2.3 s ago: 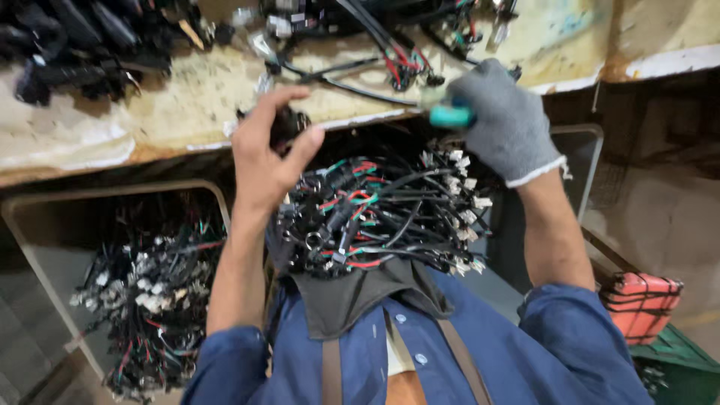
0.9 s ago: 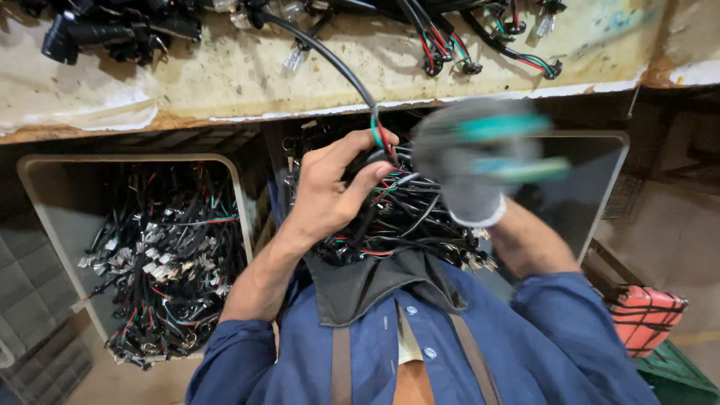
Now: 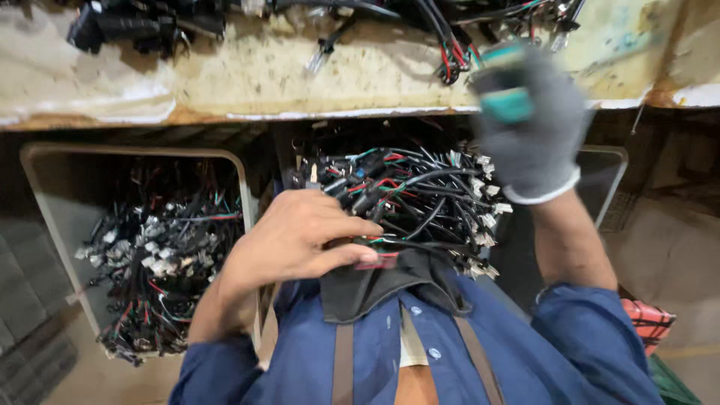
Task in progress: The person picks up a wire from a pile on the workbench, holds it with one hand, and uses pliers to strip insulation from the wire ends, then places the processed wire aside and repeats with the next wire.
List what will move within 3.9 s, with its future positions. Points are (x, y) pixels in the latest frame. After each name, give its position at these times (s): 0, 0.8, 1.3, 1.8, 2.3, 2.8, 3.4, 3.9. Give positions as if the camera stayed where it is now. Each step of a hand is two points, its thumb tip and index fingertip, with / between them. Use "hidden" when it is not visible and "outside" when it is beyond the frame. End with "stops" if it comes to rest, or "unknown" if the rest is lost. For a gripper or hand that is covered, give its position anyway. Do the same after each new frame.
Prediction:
teal-handled pliers: (503, 84) (442, 79) (446, 56) (458, 120) (565, 93) (537, 267) (430, 63) (415, 57)
black ignition switch: hidden (156, 33) (335, 144) (387, 152) (395, 181) (363, 205) (383, 205) (387, 171)
black sleeved wire: hidden (388, 6) (405, 0) (326, 58) (380, 69) (398, 170) hidden hidden
black sleeved wire: hidden (359, 20) (359, 20) (359, 20) (359, 20) (359, 20) (359, 20) (336, 51)
left hand: (372, 245)/(376, 222) (196, 41)/(141, 8) (359, 163)/(353, 108) (402, 170)/(397, 127) (408, 200)/(409, 144) (375, 231)/(380, 184) (389, 233)/(404, 189) (390, 177)/(407, 142)
right hand: (465, 62)/(481, 39) (434, 73)/(467, 51) (445, 51)/(452, 24) (400, 149)/(416, 120) (439, 117)/(452, 95) (446, 229)/(445, 204) (460, 61)/(456, 49) (420, 64)/(438, 35)

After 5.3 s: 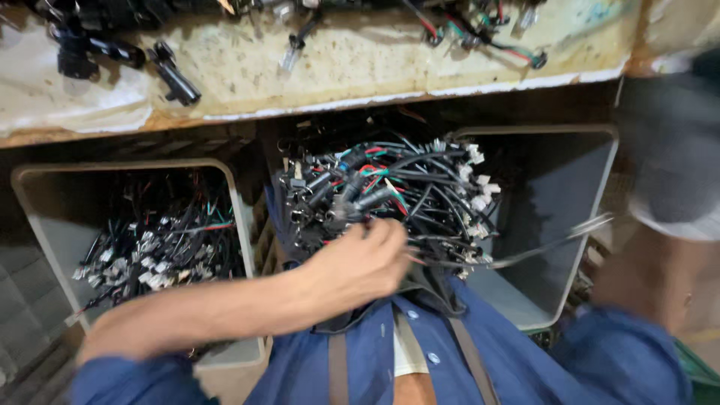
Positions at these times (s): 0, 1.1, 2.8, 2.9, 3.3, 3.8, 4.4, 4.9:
teal-handled pliers: hidden (402, 191) (408, 88) (404, 82) (401, 80) (451, 129) (434, 88) (461, 87)
black ignition switch: (175, 78) (372, 158) (354, 253) (354, 253) (354, 253) (354, 253) (354, 253) hidden
black sleeved wire: hidden (379, 67) (425, 242) (425, 242) (425, 242) (425, 242) (425, 242) hidden
black ignition switch: hidden hidden hidden outside (370, 143) (375, 146) (388, 147) (387, 145)
black sleeved wire: hidden hidden (396, 23) (395, 24) (402, 25) (372, 58) (383, 47) (363, 49)
left hand: (386, 269)/(402, 244) (382, 171)/(392, 130) unknown
right hand: (584, 114)/(622, 92) (405, 162)/(411, 139) (421, 96)/(410, 60) (429, 93)/(416, 58) (417, 81)/(421, 55) (391, 138)/(403, 129) (413, 117)/(408, 95) (404, 117)/(410, 102)

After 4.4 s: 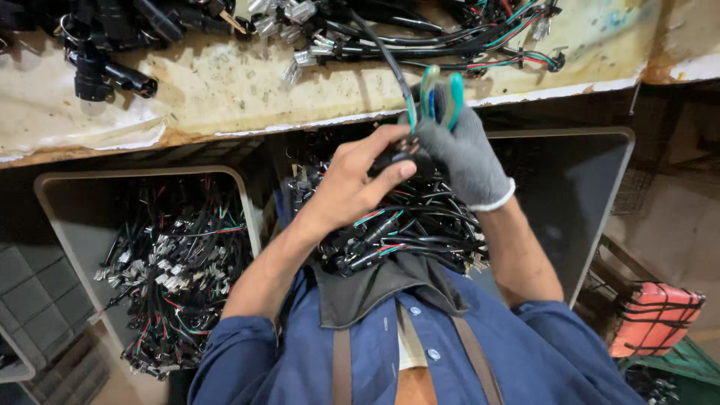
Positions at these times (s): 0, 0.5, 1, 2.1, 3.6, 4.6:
teal-handled pliers: (440, 101) (466, 102) (461, 150) outside (393, 210) (483, 1)
black sleeved wire: (389, 62) (370, 65) (374, 66) (462, 155) hidden hidden
black sleeved wire: hidden hidden hidden hidden (315, 106) (421, 260)
left hand: (414, 169)/(413, 131) (395, 166)/(397, 131) (401, 155)/(404, 155) (439, 270)/(472, 198) (379, 168)/(392, 148) (351, 268)/(368, 229)
right hand: (418, 129)/(414, 107) (410, 131)/(416, 116) (407, 142)/(413, 127) outside (403, 187)/(387, 163) (510, 6)/outside

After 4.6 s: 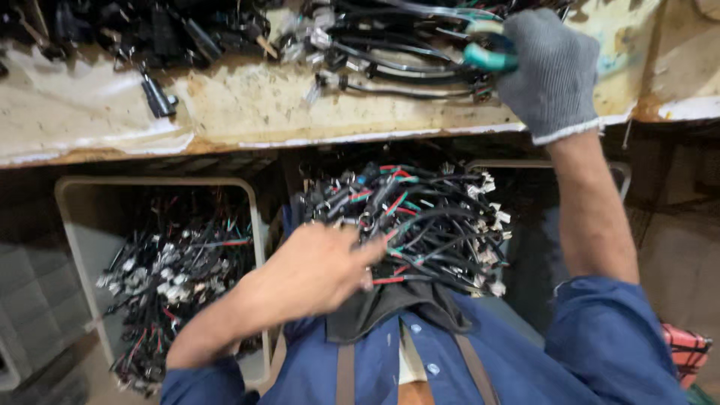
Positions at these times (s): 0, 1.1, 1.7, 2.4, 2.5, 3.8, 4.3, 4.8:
teal-handled pliers: (489, 45) (468, 143) (513, 58) (448, 118) (443, 116) (532, 130) (477, 136) (500, 112)
black ignition switch: hidden (293, 108) (384, 179) (353, 156) (375, 166) (394, 219) hidden hidden
black sleeved wire: (416, 11) (400, 102) (457, 48) (392, 65) (385, 72) (346, 252) hidden hidden
left hand: (358, 283)/(376, 246) (293, 127)/(268, 106) (404, 194)/(402, 169) (369, 163)/(369, 138) (383, 176)/(389, 154) (386, 226)/(402, 179) (266, 99)/(282, 71) (222, 76)/(217, 39)
right hand: (514, 51)/(516, 35) (470, 141)/(468, 104) (506, 53)/(509, 43) (439, 122)/(466, 112) (439, 127)/(466, 120) (465, 133)/(478, 111) (482, 129)/(494, 112) (493, 113)/(502, 95)

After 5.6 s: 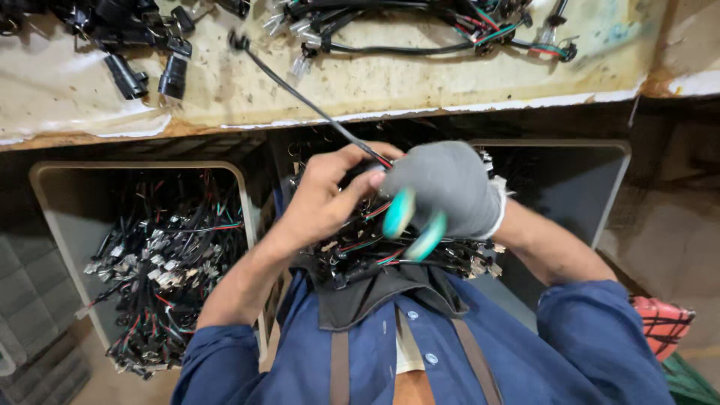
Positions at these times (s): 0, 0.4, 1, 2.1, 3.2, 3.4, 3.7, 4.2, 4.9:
teal-handled pliers: (413, 225) (586, 242) (511, 65) (479, 120) (477, 42) (459, 99) (435, 88) (418, 193) (490, 58)
black ignition switch: (362, 174) (378, 199) (355, 273) hidden hidden hidden hidden hidden hidden
black sleeved wire: (309, 104) (331, 138) (434, 262) hidden hidden hidden hidden hidden hidden
black ignition switch: (173, 74) (173, 74) (173, 74) (386, 158) hidden hidden hidden hidden hidden
black sleeved wire: (394, 49) (394, 49) (394, 49) (402, 45) (413, 217) hidden hidden hidden hidden
black sleeved wire: hidden hidden hidden outside outside outside outside (406, 48) (399, 107)
left hand: (384, 179)/(391, 159) (396, 214)/(393, 185) (253, 124)/(227, 89) (392, 166)/(402, 144) (339, 228)/(372, 185) (298, 143)/(299, 124) (242, 19)/outside (394, 161)/(405, 134) (392, 206)/(422, 145)
right hand: (399, 189)/(398, 179) (417, 206)/(420, 184) (516, 68)/(521, 30) (437, 126)/(447, 112) (492, 39)/(503, 27) (457, 82)/(472, 74) (445, 97)/(461, 89) (412, 167)/(411, 155) (445, 73)/(455, 55)

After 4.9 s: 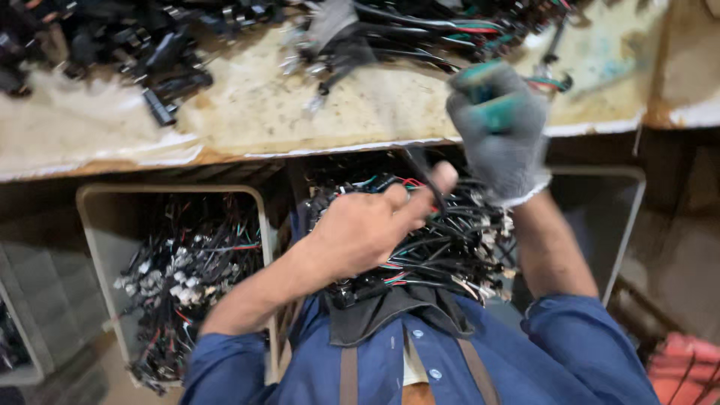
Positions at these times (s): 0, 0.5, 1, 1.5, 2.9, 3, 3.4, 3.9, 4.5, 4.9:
teal-handled pliers: (489, 96) (460, 70) (517, 116) (441, 115) (572, 173) (536, 130) (450, 116) (475, 112) (517, 187) (519, 133)
black ignition switch: hidden hidden (225, 26) (371, 183) (397, 209) hidden hidden hidden hidden hidden
black sleeved wire: hidden hidden (394, 70) (387, 75) (351, 141) (401, 162) hidden hidden hidden hidden
black ignition switch: hidden hidden hidden hidden hidden hidden hidden (366, 169) (401, 172) (404, 194)
tangled pair of black wires: hidden hidden hidden hidden (378, 70) (378, 70) (378, 70) (381, 80) (343, 122) (356, 118)
right hand: (449, 109)/(457, 93) (474, 78)/(475, 60) (502, 106)/(510, 85) (467, 118)/(464, 97) (409, 186)/(417, 175) (453, 136)/(469, 126) (465, 122)/(475, 115) (454, 106)/(474, 102) (440, 175)/(448, 159) (428, 157)/(436, 126)

